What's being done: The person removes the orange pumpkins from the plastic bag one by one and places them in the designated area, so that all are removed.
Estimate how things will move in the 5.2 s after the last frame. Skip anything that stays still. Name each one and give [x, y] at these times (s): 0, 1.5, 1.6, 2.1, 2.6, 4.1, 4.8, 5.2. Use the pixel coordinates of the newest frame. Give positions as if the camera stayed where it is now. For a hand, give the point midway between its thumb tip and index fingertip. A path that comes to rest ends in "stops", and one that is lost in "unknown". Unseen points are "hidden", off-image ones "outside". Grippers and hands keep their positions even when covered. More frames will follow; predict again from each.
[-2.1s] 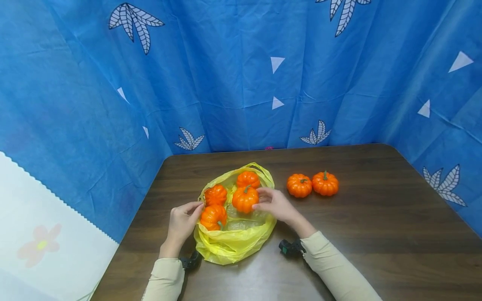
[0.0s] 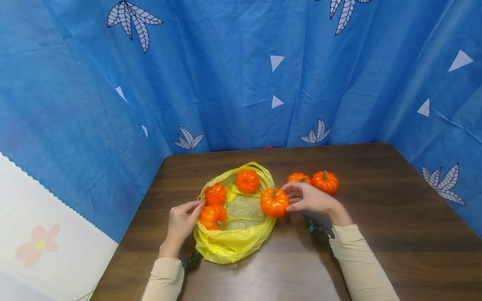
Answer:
small orange pumpkin: [274, 202] [291, 203] [292, 204] [298, 206] [301, 207] [305, 208] stops
right hand: [283, 202] [302, 204] [303, 204] [308, 205] [311, 206] [316, 205] [311, 185] [296, 183]

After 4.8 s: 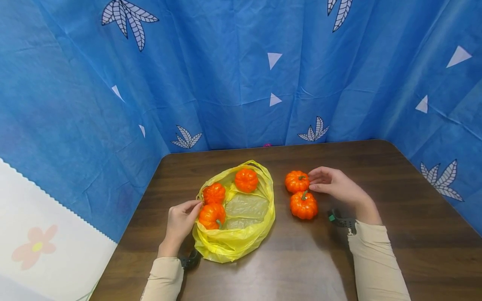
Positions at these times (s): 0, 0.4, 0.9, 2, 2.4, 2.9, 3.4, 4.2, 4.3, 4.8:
right hand: [310, 183] [295, 181] [274, 190] [237, 201] [226, 202] [221, 204] [218, 211] [216, 214] stops

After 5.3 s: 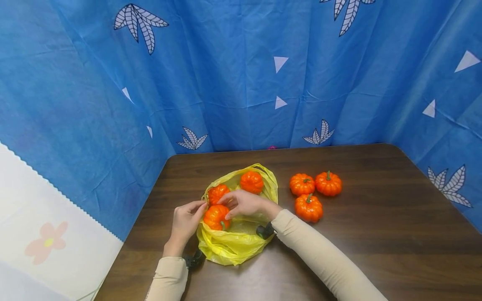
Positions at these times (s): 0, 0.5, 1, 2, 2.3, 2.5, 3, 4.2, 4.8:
small orange pumpkin: [218, 218] [221, 216] [223, 214] [232, 209] [237, 209] [239, 209] [243, 209] [266, 203] [281, 199]
right hand: [220, 214] [225, 211] [227, 208] [235, 200] [239, 201] [242, 200] [247, 201] [270, 195] [286, 190]

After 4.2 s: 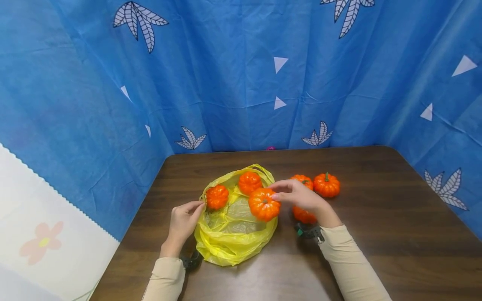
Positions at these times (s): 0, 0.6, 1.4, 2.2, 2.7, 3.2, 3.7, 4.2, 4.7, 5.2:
small orange pumpkin: [264, 204] [280, 200] [296, 196] [312, 194] [324, 193] [334, 196] [336, 202] [336, 205] stops
right hand: [269, 195] [285, 191] [301, 188] [318, 185] [330, 184] [340, 187] [342, 192] [342, 196] stops

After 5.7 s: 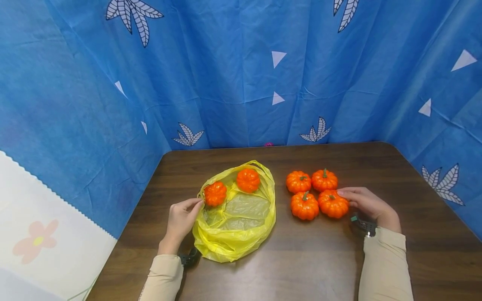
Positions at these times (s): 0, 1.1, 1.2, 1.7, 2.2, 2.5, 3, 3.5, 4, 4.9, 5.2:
right hand: [339, 194] [342, 191] [343, 190] [334, 182] [315, 178] [298, 180] [276, 182] [264, 183] [257, 179] [254, 177] [254, 177]

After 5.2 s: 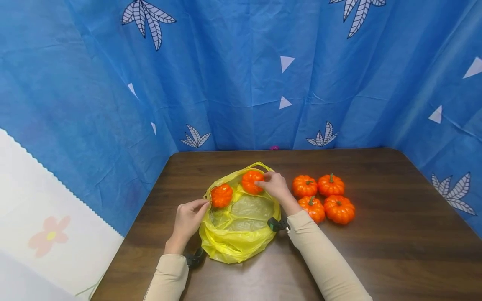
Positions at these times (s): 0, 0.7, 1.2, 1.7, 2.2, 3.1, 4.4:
small orange pumpkin: [253, 182] [253, 183] [254, 184] [254, 186] [254, 186] [254, 186] [257, 193]
right hand: [260, 180] [261, 181] [261, 182] [259, 185] [260, 185] [260, 184] [263, 193]

